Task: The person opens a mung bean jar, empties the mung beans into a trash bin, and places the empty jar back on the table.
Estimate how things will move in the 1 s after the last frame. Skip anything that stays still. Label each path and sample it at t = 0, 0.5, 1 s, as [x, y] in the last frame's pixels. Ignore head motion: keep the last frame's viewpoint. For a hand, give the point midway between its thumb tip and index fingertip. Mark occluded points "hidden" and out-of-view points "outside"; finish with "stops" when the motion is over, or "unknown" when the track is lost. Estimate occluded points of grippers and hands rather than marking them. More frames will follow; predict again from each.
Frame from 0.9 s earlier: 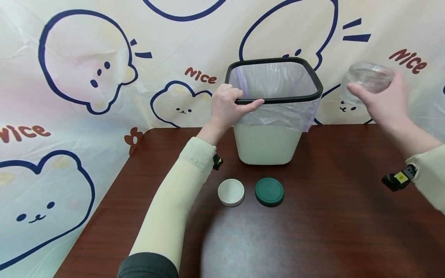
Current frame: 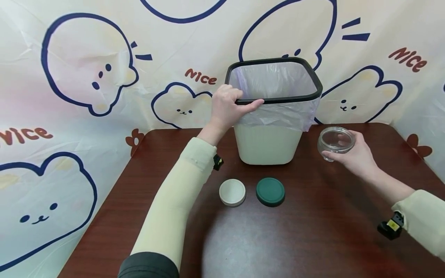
clear glass jar: [335, 144] [332, 159] [330, 163]
right hand: [330, 142] [327, 156] [325, 162]

